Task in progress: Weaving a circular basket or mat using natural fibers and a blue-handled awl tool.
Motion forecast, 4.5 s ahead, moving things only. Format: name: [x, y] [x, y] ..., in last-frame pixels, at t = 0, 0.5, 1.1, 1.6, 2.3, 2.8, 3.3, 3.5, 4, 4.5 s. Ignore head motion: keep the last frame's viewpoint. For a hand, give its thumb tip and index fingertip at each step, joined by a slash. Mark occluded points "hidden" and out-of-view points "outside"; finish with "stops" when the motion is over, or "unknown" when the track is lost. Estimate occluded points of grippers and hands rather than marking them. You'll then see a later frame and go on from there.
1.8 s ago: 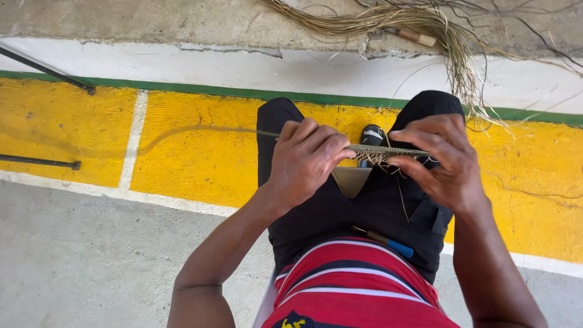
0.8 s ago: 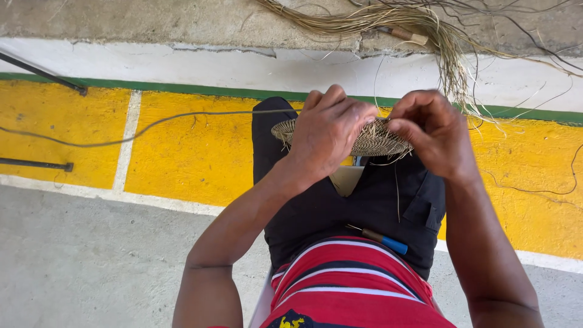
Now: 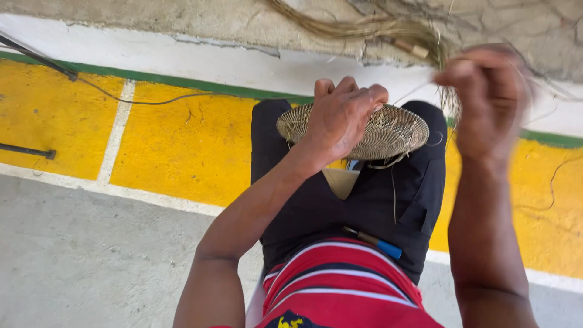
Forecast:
round woven fiber mat: [353, 131] [347, 121] [345, 124] [347, 120] [359, 136] [353, 141] [359, 140] [365, 142] [361, 135] [360, 139]
thin pale weaving strand: [412, 92] [405, 70] [403, 75] [409, 86] [452, 132] [423, 47] [406, 82] [405, 66] [422, 72] [451, 86]
long dark core reed: [155, 102] [187, 78] [173, 82] [171, 81] [175, 51] [181, 101] [169, 86] [170, 86] stops
left hand: [375, 106]/[381, 104] [371, 92]/[389, 84] [370, 93]/[387, 85] [371, 100]/[395, 85] [392, 114]/[418, 103] [380, 122]/[401, 111] [387, 119]/[407, 110] [391, 121]/[410, 114] [381, 104]/[394, 102] [375, 118]/[393, 107]
right hand: [462, 62]/[458, 72] [423, 109]/[451, 88] [393, 98]/[400, 99] [395, 104]/[407, 104] [413, 101]/[403, 92] [435, 32]/[430, 42] [422, 49]/[418, 69] outside/[446, 21] outside [397, 132]/[409, 125]

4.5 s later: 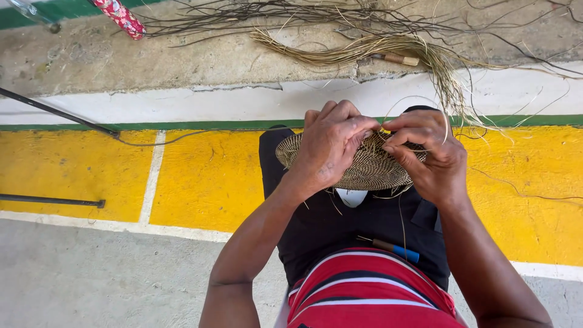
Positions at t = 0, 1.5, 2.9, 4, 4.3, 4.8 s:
round woven fiber mat: [352, 159] [342, 162] [357, 166] [361, 173] [362, 172] [363, 169]
thin pale weaving strand: [428, 101] [426, 146] [371, 103] [437, 191] [410, 184] [418, 193]
long dark core reed: [178, 137] [172, 140] [181, 142] [253, 230] [226, 228] [222, 234]
left hand: [363, 138]/[377, 126] [360, 146]/[371, 136] [367, 148]/[379, 141] [369, 229]/[375, 219] [374, 234]/[376, 224] [376, 235]/[377, 221]
right hand: [385, 149]/[393, 142] [378, 149]/[381, 137] [378, 38]/[393, 63] [425, 177]/[422, 189] [418, 186]/[424, 187] [422, 180]/[429, 185]

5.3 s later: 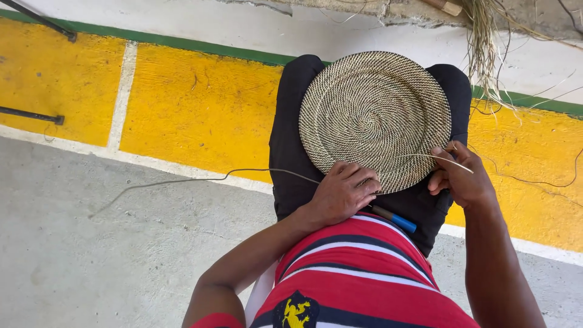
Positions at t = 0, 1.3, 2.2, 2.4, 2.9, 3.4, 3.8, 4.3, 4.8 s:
round woven fiber mat: [374, 122] [377, 118] [364, 146] [367, 156] [369, 155] [357, 143] [359, 141] [362, 141] [365, 133]
thin pale weaving strand: [433, 157] [382, 164] [401, 108] [397, 92] [392, 101] [394, 83] [400, 71] [399, 58] [443, 95]
long dark core reed: [210, 179] [233, 155] [165, 159] [143, 156] [141, 105] [133, 76] [136, 93] [157, 60] [162, 87]
left hand: [375, 202]/[380, 189] [361, 185]/[360, 168] [365, 161]/[362, 151] [368, 156]/[361, 145] [368, 145]/[362, 135] [391, 134]/[373, 114] [389, 122]/[373, 90] [398, 121]/[393, 111] [401, 109]/[408, 99]
right hand: [436, 150]/[439, 160] [397, 181]/[398, 171] [406, 170]/[411, 158] [409, 156]/[412, 143] [406, 153]/[409, 143] [409, 133]/[418, 119] [409, 126]/[415, 116] [406, 95]/[394, 106] [510, 78]/[496, 88]

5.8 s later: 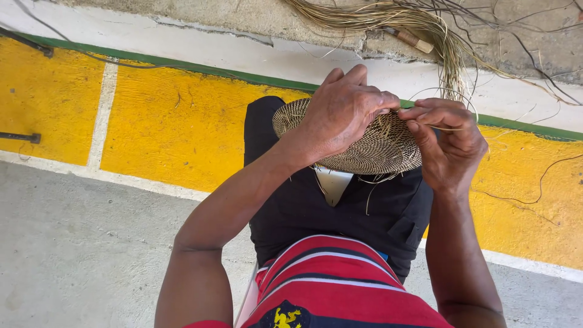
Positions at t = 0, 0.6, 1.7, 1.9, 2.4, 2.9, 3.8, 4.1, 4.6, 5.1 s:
round woven fiber mat: [352, 136] [352, 136] [357, 137] [358, 134] [356, 139] [354, 137] [349, 136] [356, 139] [366, 138] [368, 137]
thin pale weaving strand: [446, 90] [451, 117] [406, 74] [430, 57] [395, 89] [411, 84] [424, 123] [399, 147] [411, 70] [384, 90]
long dark core reed: [159, 66] [156, 69] [155, 68] [152, 69] [173, 62] [153, 75] [153, 70] [157, 78] [167, 76] [180, 65]
left hand: [378, 114]/[396, 106] [382, 117]/[396, 107] [388, 118]/[386, 110] [389, 119]/[387, 108] [373, 116]/[384, 111] [373, 116]/[392, 107] [373, 118]/[390, 108] [371, 125]/[395, 117] [377, 126]/[400, 118] [381, 118]/[386, 110]
right hand: [409, 121]/[424, 118] [392, 125]/[407, 123] [407, 89]/[396, 81] [393, 77]/[390, 85] [398, 59]/[400, 76] [431, 129]/[449, 118] [386, 123]/[394, 119] [418, 99]/[419, 93] [462, 8]/[455, 22] [392, 58]/[412, 82]

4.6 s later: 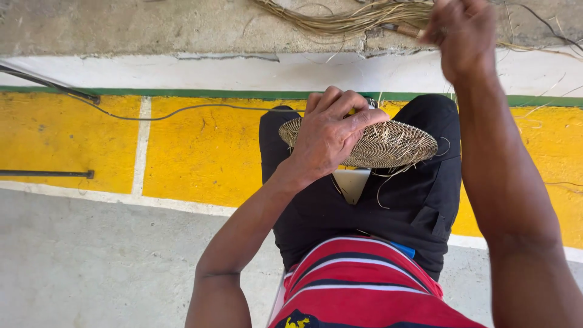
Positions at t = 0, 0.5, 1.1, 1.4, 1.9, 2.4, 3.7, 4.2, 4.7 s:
thin pale weaving strand: [401, 68] [376, 92] [383, 85] [392, 63] [415, 102] [408, 114] [369, 93] [366, 87] [383, 124]
long dark core reed: [169, 115] [178, 104] [168, 117] [161, 107] [156, 107] [159, 106] [176, 107] [171, 117] [183, 160]
left hand: [368, 129]/[388, 118] [371, 120]/[374, 112] [359, 118]/[372, 110] [358, 118]/[377, 104] [357, 120]/[374, 105] [360, 120]/[376, 103] [363, 123]/[370, 111] [355, 122]/[363, 110] [362, 168]/[362, 153]
right hand: [439, 1]/[436, 15] [378, 60]/[402, 80] [410, 26]/[404, 48] [412, 120]/[416, 106] [377, 131]/[381, 121] [377, 123]/[384, 118] [367, 58]/[390, 79] [381, 66]/[387, 84] [384, 170]/[384, 158]

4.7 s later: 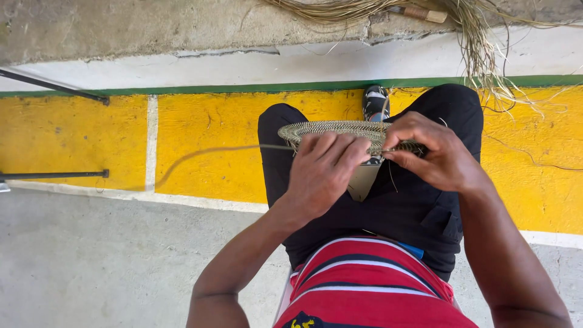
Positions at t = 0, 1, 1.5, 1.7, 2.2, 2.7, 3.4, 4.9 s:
round woven fiber mat: [353, 138] [353, 159] [349, 160] [347, 164] [346, 162] [333, 166] [339, 162] [346, 141]
thin pale weaving strand: [385, 109] [386, 132] [387, 118] [393, 121] [401, 120] [362, 135] [363, 125] [378, 116]
long dark core reed: [178, 161] [191, 215] [173, 171] [190, 210] [184, 205] [147, 191] [162, 177] [194, 101]
left hand: [364, 158]/[363, 143] [363, 185]/[340, 168] [368, 187]/[340, 191] [358, 194]/[333, 184] [316, 187]/[300, 174] [320, 173]/[309, 161] [323, 178]/[309, 162] [366, 132]/[365, 121]
right hand: [388, 159]/[388, 146] [396, 180]/[395, 168] [398, 183]/[394, 172] [400, 190]/[396, 178] [405, 185]/[401, 174] [383, 170]/[359, 163] [376, 177]/[368, 157] [377, 103]/[375, 109]

